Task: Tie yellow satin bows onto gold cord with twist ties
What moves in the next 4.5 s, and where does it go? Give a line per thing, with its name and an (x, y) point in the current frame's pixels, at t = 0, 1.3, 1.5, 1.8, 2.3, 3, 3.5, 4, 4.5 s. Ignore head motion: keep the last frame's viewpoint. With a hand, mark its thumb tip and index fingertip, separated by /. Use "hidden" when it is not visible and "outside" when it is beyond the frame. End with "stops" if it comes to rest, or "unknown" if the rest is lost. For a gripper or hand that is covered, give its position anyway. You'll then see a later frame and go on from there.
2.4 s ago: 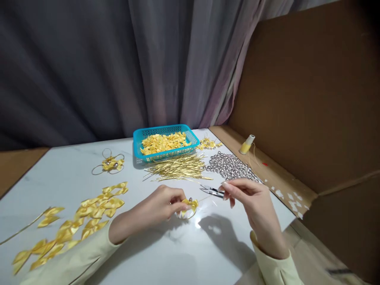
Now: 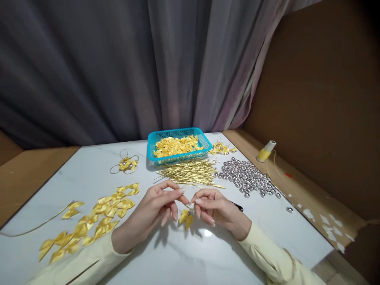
short gold cord: (188, 206) (193, 208) (188, 187) (198, 187) (192, 201) (191, 246) (187, 239) (190, 242) (189, 247)
left hand: (185, 190)/(180, 194) (186, 188)/(190, 191) (183, 183)/(185, 184) (190, 190)/(191, 196) (194, 196)/(193, 203) (194, 249)/(186, 250) (193, 260)/(191, 255) (189, 249)/(186, 262) (188, 252)/(186, 262)
right hand: (199, 201)/(194, 204) (200, 196)/(195, 198) (204, 186)/(200, 188) (206, 181)/(206, 188) (197, 192)/(195, 195) (198, 245)/(193, 240) (192, 237)/(191, 243) (196, 245)/(190, 245) (195, 245)/(188, 253)

